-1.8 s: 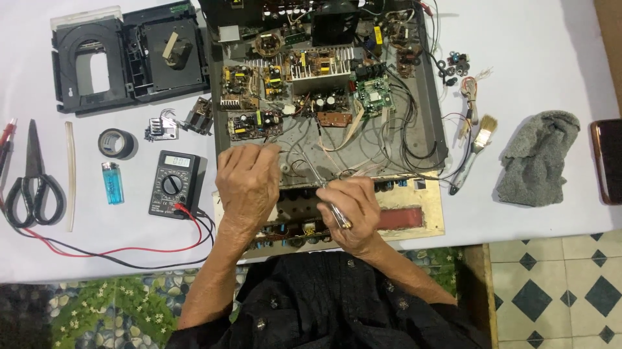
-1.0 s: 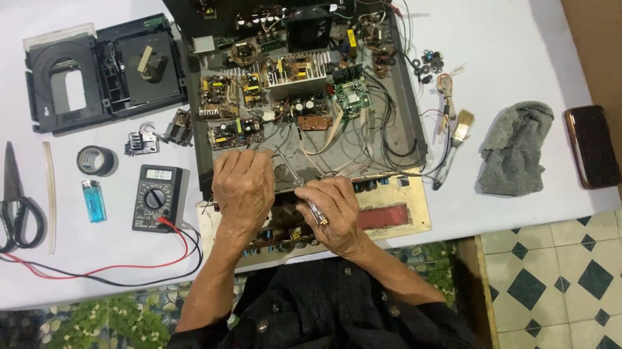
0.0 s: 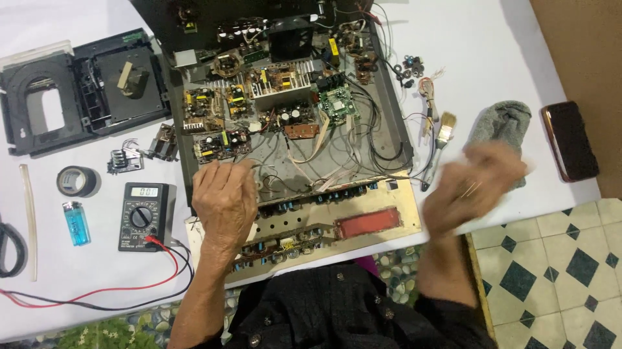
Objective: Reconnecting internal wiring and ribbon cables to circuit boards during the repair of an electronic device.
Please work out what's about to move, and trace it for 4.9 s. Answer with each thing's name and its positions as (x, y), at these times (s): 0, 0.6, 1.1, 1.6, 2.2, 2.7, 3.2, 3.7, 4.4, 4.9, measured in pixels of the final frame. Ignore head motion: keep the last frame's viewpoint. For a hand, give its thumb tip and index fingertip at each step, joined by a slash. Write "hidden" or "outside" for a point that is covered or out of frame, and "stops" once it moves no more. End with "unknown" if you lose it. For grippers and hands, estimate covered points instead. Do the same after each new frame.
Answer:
screwdriver with clear handle: (470, 186) (447, 113) (432, 66) (403, 72) (392, 74) (386, 62) (389, 63) hidden hidden hidden
black cable with small white connector: (373, 134) (374, 134) (373, 126) (372, 126) (373, 124) (371, 118) (373, 117) (374, 119) (375, 126) (371, 137)
left hand: (250, 167)/(250, 168) (252, 170)/(249, 174) (254, 168)/(252, 169) (259, 188)/(258, 180) (247, 173)/(251, 164) (340, 85)/(336, 79) (334, 79)/(329, 82) (320, 91)/(317, 92) (335, 106)/(331, 110) (341, 112)/(347, 113)
right hand: (424, 160)/(427, 156) (396, 94)/(399, 85) (407, 66)/(411, 65) (378, 75)/(378, 69) (365, 78)/(366, 69) (354, 69)/(358, 59) (355, 64)/(375, 38) (379, 107)/(380, 100) (382, 129)/(383, 108) (353, 105)/(353, 99)

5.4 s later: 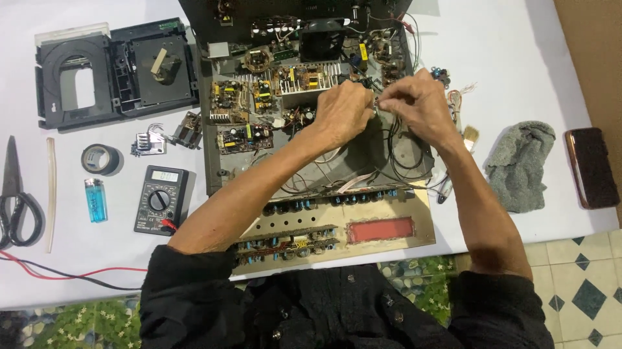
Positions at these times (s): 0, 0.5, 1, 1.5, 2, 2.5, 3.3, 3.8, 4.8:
left hand: (363, 115)/(365, 114) (338, 145)/(328, 147) (323, 170)/(320, 161) (316, 176)/(316, 170) (313, 181)/(314, 174) (314, 181)/(313, 174) (315, 181)/(313, 172) stops
right hand: (381, 104)/(383, 102) (384, 93)/(389, 100) (388, 89)/(383, 93) (380, 87)/(383, 90) (382, 89)/(386, 93) (386, 90)/(386, 93) (389, 85)/(383, 90) (385, 93)/(380, 91) (376, 85)/(378, 92)

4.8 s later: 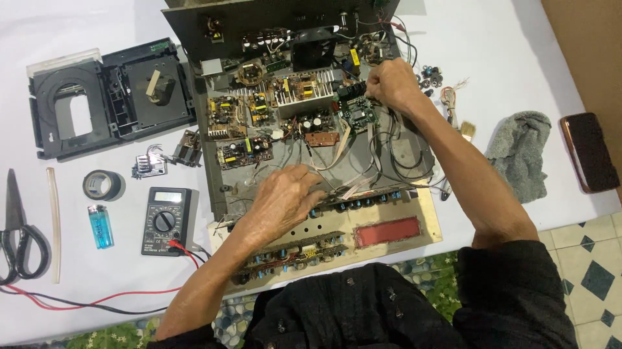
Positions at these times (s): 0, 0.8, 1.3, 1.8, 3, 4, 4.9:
right hand: (369, 87)/(372, 93) (365, 89)/(371, 86) (377, 88)/(375, 90) (359, 95)/(373, 89) (367, 85)/(380, 90) (373, 93)/(375, 94) (372, 92)/(374, 95)

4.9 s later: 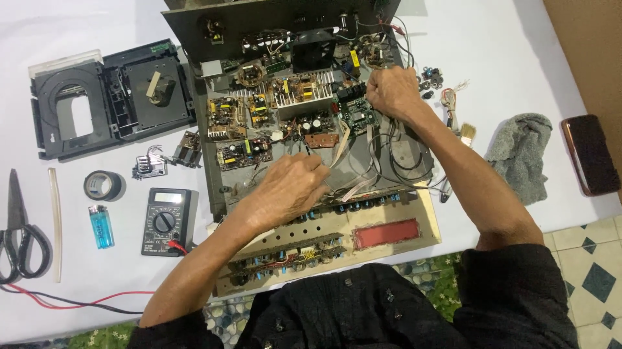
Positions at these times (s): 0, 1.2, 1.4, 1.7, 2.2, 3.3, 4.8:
small green circuit board: (357, 114) (357, 114) (357, 114) (357, 114) (366, 113) hidden (361, 102)
left hand: (324, 186)/(320, 181) (328, 159)/(326, 148) (327, 156)/(327, 146) (334, 146)/(330, 141) (348, 105)/(351, 91) (369, 91)/(379, 66) (366, 97)/(351, 100)
right hand: (373, 94)/(375, 96) (380, 98)/(379, 101) (373, 107)/(381, 107) (382, 105)/(383, 107) (383, 109)/(384, 108) (386, 98)/(390, 97) (386, 87)/(385, 76)

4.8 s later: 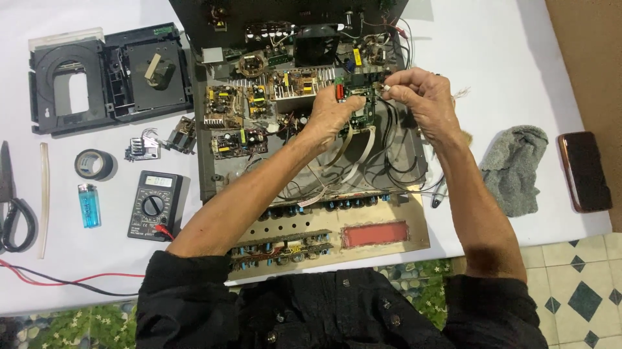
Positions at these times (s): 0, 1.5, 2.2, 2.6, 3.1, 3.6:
left hand: (365, 97)/(351, 99) (368, 107)/(359, 106) (360, 118)/(364, 96) (361, 112)/(363, 96) (359, 114)/(363, 98) (357, 111)/(360, 94)
right hand: (386, 88)/(386, 77) (377, 88)/(380, 85) (385, 90)/(388, 94) (375, 85)/(377, 84) stops

